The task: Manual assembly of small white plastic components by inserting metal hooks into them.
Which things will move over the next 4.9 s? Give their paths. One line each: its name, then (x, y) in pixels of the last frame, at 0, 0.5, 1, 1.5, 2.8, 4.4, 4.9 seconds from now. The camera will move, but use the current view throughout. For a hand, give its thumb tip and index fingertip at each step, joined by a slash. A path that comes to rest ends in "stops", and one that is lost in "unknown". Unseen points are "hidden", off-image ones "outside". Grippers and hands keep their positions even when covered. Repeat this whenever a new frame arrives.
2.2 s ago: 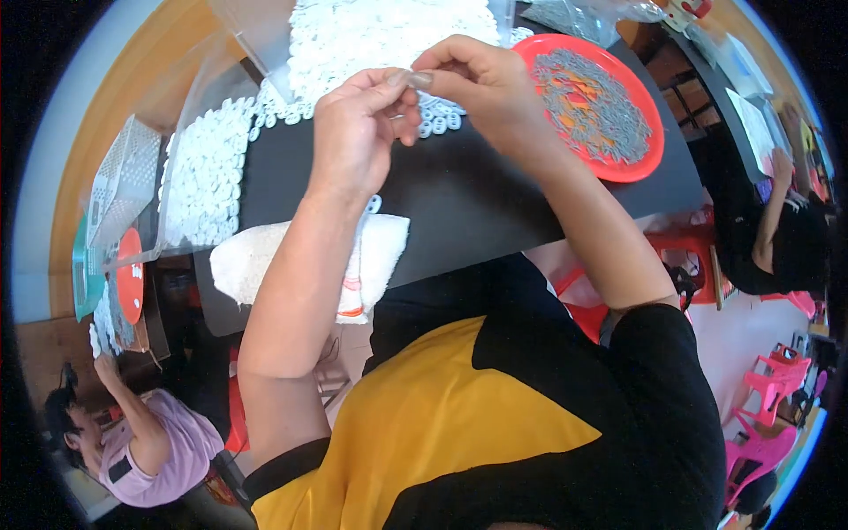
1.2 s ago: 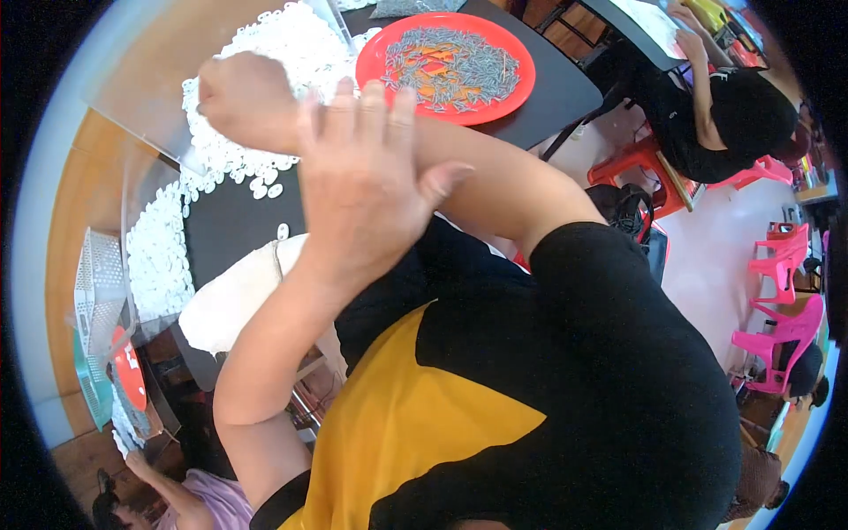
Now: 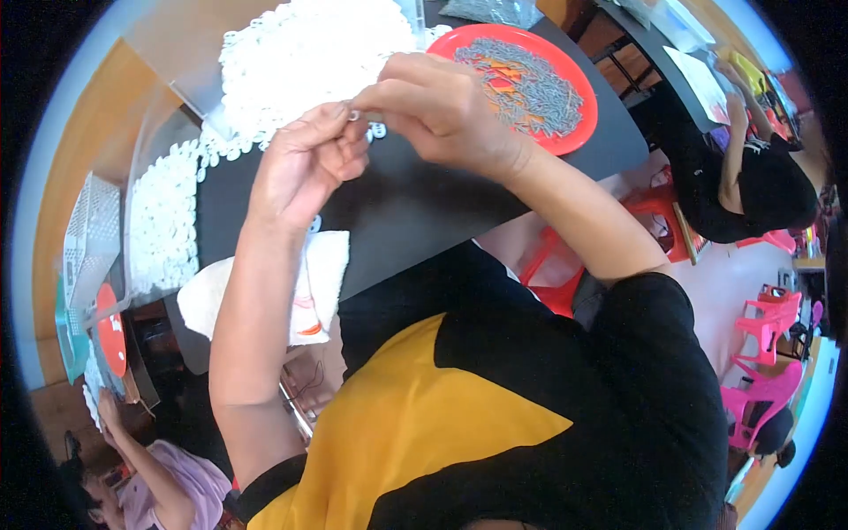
left hand: (341, 104)/(360, 117) (345, 117)/(358, 120) (349, 121)/(367, 111) (353, 122)/(367, 112) (347, 116)/(360, 124) (356, 122)/(365, 131) (356, 123)/(365, 131)
right hand: (384, 110)/(371, 99) (546, 64)/(550, 57) (479, 89)/(475, 78) (467, 83)/(464, 76) (489, 107)/(480, 98) (486, 111)/(484, 107) (485, 123)/(491, 114)

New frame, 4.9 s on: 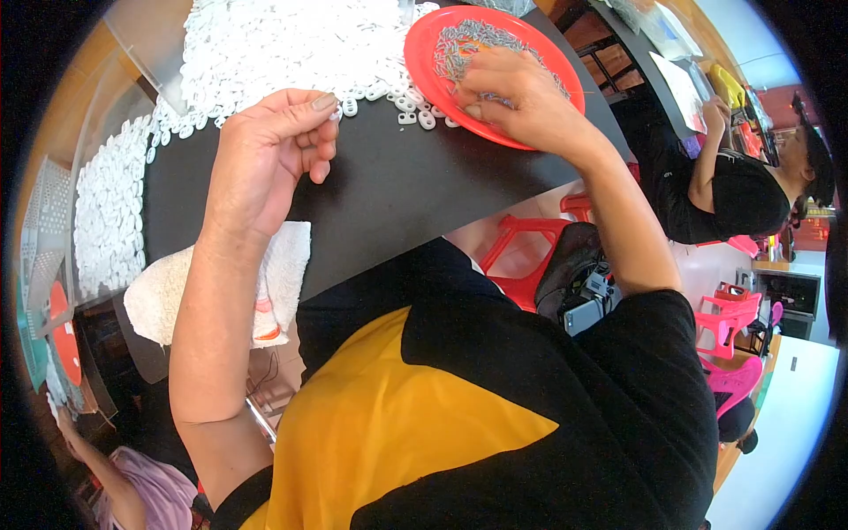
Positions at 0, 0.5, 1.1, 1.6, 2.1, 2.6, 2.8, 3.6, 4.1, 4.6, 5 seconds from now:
small white plastic insert: (337, 103) (335, 104) (336, 104) (337, 104) (303, 84) (273, 69) (262, 63) (274, 66) (270, 66) (268, 68) (268, 73)
right hand: (468, 108)/(474, 99) (466, 125)/(486, 111) (468, 134)/(486, 121) (466, 129)/(475, 116) (289, 139)/(272, 131) (226, 118)/(213, 117) (277, 42)/(268, 40) (278, 53)/(277, 52) (279, 59)/(271, 57) (281, 58)/(274, 58) (270, 60)/(266, 53)

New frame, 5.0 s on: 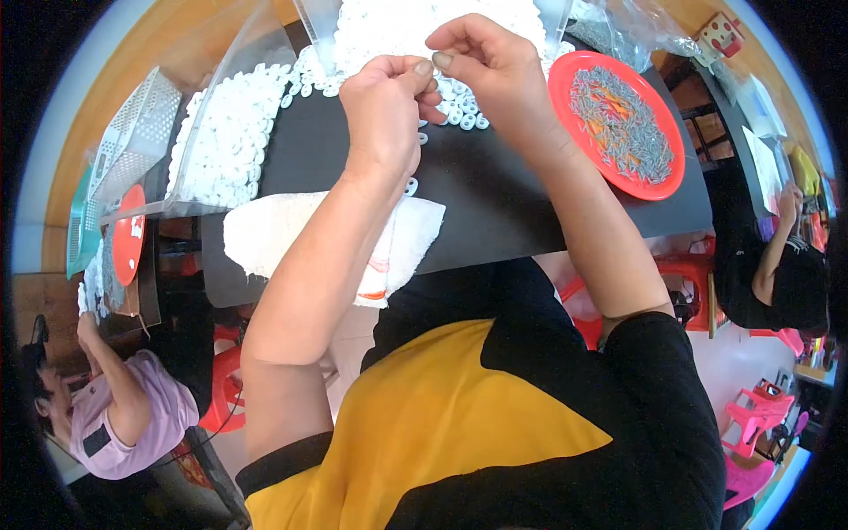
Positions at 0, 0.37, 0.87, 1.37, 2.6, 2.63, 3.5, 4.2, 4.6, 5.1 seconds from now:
left hand: (426, 65)/(430, 69) (428, 67)/(433, 70) (429, 69)/(435, 74) (428, 67)/(437, 71) (423, 69)/(427, 73) (424, 70)/(428, 74) (388, 60)/(397, 65) (402, 62)/(415, 67) (407, 53)/(415, 62) (386, 48)/(394, 52)
right hand: (440, 56)/(436, 48) (449, 54)/(454, 50) (445, 58)/(455, 61) (446, 55)/(459, 60) (438, 60)/(443, 63) (436, 61)/(441, 65) (692, 380)/(692, 381) (643, 355)/(643, 354) (631, 372)/(632, 369) (436, 186)/(416, 180)

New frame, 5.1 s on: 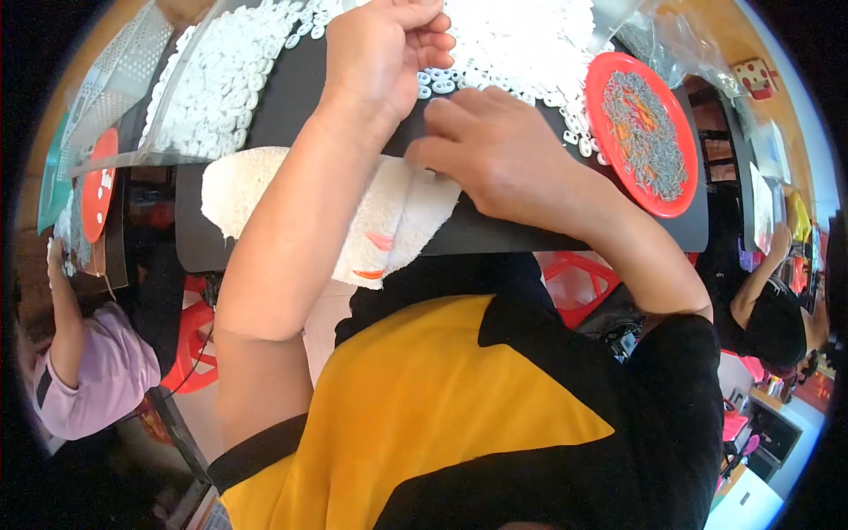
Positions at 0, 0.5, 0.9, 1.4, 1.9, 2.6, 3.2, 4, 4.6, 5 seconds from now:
white oval two-hole plastic shell: (430, 157) (430, 157) (514, 176) (506, 172) (500, 63) (444, 79) (428, 70) (514, 27) stops
small white plastic insert: hidden hidden hidden hidden (458, 26) (454, 12) (451, 13) (473, 23) (480, 24) (480, 24)
left hand: (428, 0)/(436, 6) (426, 4)/(432, 12) (428, 7)/(434, 16) (437, 13)/(441, 20) (450, 19)/(454, 22) (441, 8)/(447, 10) (433, 7)/(443, 9) (457, 18)/(465, 18) (470, 22)/(472, 19) (471, 22)/(474, 20)
right hand: (454, 161)/(435, 151) (499, 144)/(491, 126) (532, 181)/(528, 159) (517, 186)/(514, 167) (506, 55)/(485, 62) (458, 75)/(433, 71) (432, 83)/(426, 69) (523, 25)/(500, 14) stops

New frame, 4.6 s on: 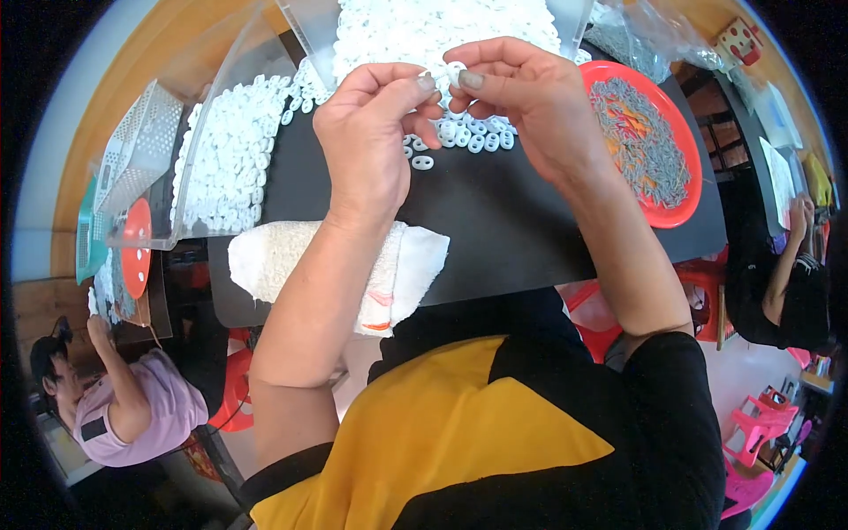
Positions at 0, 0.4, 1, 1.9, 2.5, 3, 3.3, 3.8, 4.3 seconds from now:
white oval two-hole plastic shell: (453, 73) (451, 72) (451, 71) (451, 80) (450, 103) (437, 86) hidden hidden hidden
left hand: (421, 80)/(424, 75) (422, 79)/(426, 76) (434, 79)/(435, 72) (460, 94)/(450, 62) (468, 109)/(451, 88) (454, 95)/(439, 85) (182, 90)/(168, 83) (405, 115)/(401, 98) (439, 109)/(437, 103)
right hand: (471, 72)/(451, 58) (469, 74)/(450, 59) (474, 67)/(455, 71) (468, 70)/(460, 91) (468, 90)/(461, 118) (460, 82)/(448, 113) (495, 38)/(482, 61) (508, 26)/(496, 48) (512, 17)/(503, 41)

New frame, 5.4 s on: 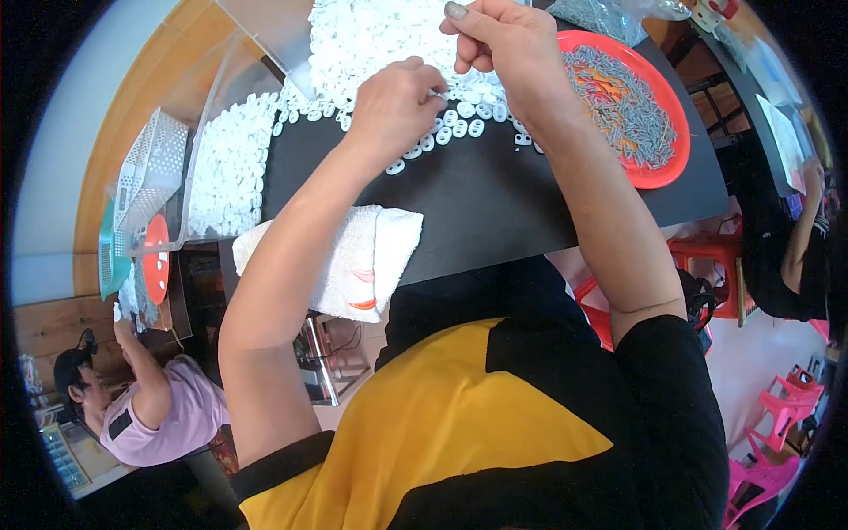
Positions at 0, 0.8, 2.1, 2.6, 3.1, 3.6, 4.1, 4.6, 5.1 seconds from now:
small white plastic insert: hidden hidden (410, 69) (408, 80) (431, 87) (432, 91) (435, 94) stops
left hand: (434, 100)/(434, 92) (437, 86)/(433, 82) (401, 70)/(413, 81) (391, 75)/(406, 78) (420, 88)/(432, 84) (423, 90)/(433, 91) (426, 93)/(435, 93) stops
right hand: (447, 9)/(446, 32) (448, 7)/(448, 28) (422, 68)/(409, 60) (533, 54)/(531, 45) (601, 125)/(596, 113) (590, 134)/(584, 125) (591, 135)/(588, 127) (599, 150)/(593, 143) (607, 162)/(598, 150)

